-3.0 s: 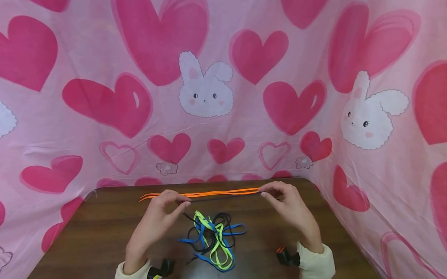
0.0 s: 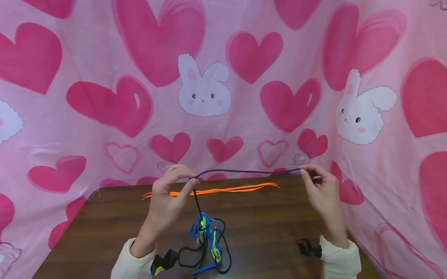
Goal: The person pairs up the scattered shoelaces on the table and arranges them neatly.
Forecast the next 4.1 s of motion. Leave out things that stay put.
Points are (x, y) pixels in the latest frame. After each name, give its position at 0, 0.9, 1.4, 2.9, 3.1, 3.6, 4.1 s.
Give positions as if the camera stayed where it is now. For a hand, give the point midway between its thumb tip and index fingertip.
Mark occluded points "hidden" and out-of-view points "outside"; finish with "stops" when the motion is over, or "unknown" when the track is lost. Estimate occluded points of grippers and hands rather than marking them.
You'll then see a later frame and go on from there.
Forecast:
black shoelace: (196, 194) (197, 212) (197, 186) (191, 176) (191, 177) (193, 179) (197, 180)
left hand: (198, 183) (192, 219) (192, 190) (154, 183) (147, 183) (131, 186) (118, 189)
right hand: (302, 170) (318, 167) (308, 168) (313, 166) (313, 166) (315, 167) (317, 172)

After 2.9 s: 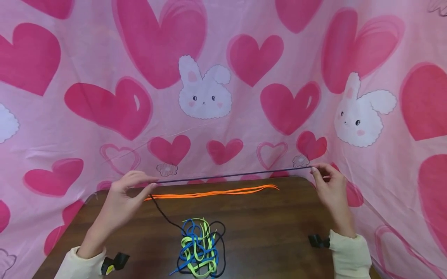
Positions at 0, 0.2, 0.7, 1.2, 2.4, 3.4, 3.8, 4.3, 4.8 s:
black shoelace: (192, 179) (192, 180) (195, 182) (198, 183) (207, 194) (206, 196) (205, 201) (205, 207) (204, 207)
left hand: (155, 187) (148, 186) (132, 189) (118, 192) (99, 199) (80, 211) (78, 215) (84, 219) (88, 224)
right hand: (314, 168) (314, 169) (316, 169) (317, 174) (329, 183) (328, 182) (323, 190) (313, 199) (310, 198)

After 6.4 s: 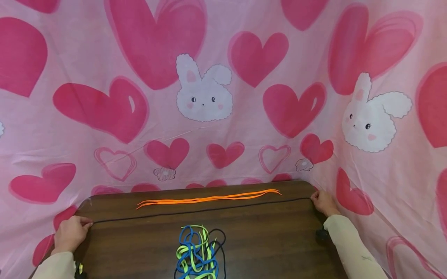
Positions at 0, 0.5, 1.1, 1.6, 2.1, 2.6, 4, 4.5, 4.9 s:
black shoelace: (223, 249) (223, 249) (223, 249) (223, 252) (224, 255) (214, 246) (221, 249) (234, 235) (231, 227)
left hand: (87, 226) (88, 221) (165, 207) (201, 221) (208, 222) (210, 225) (180, 202) (166, 196) (150, 192)
right hand: (316, 201) (314, 196) (231, 216) (217, 236) (211, 231) (204, 227) (213, 239) (224, 241) (232, 237)

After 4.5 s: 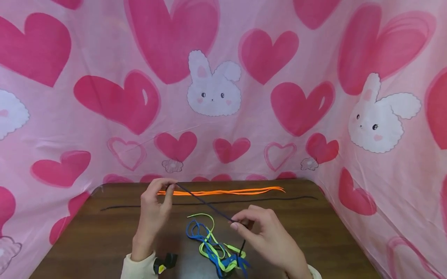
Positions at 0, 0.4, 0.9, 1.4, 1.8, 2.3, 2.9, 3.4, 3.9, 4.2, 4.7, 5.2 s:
black shoelace: (237, 226) (235, 219) (240, 208) (239, 199) (230, 200) (219, 204) (209, 209) (204, 214) (205, 215) (205, 215) (205, 217) (206, 211)
left hand: (175, 185) (161, 181) (144, 180) (135, 181) (125, 193) (103, 203) (82, 207) (71, 213) (73, 215) (76, 216) (76, 218) (78, 215)
right hand: (230, 229) (237, 225) (253, 214) (274, 206) (289, 207) (303, 209) (317, 207) (321, 214) (327, 218) (331, 218) (334, 220) (329, 213)

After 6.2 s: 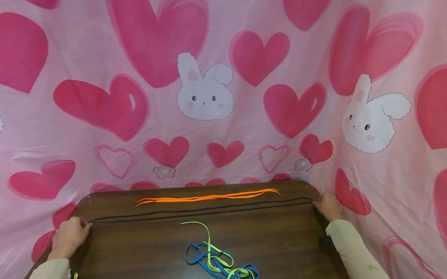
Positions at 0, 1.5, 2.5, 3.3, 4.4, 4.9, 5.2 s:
neon green shoelace: (214, 255) (214, 255) (214, 255) (214, 255) (210, 236) (211, 235) (215, 235)
left hand: (85, 230) (89, 224) (176, 233) (203, 233) (205, 221) (192, 215) (183, 210)

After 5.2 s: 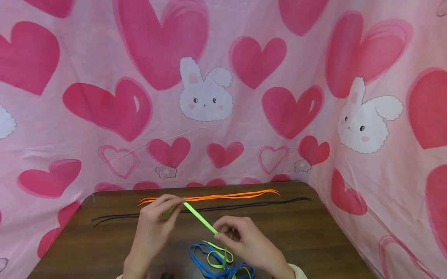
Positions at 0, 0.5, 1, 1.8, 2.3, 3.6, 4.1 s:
neon green shoelace: (214, 231) (212, 236) (209, 230) (201, 217) (200, 199) (202, 206) (206, 214)
left hand: (183, 206) (166, 197) (150, 192) (124, 190) (112, 191) (106, 213) (119, 225)
right hand: (211, 240) (211, 250) (220, 249) (242, 236) (267, 212) (295, 206) (292, 213)

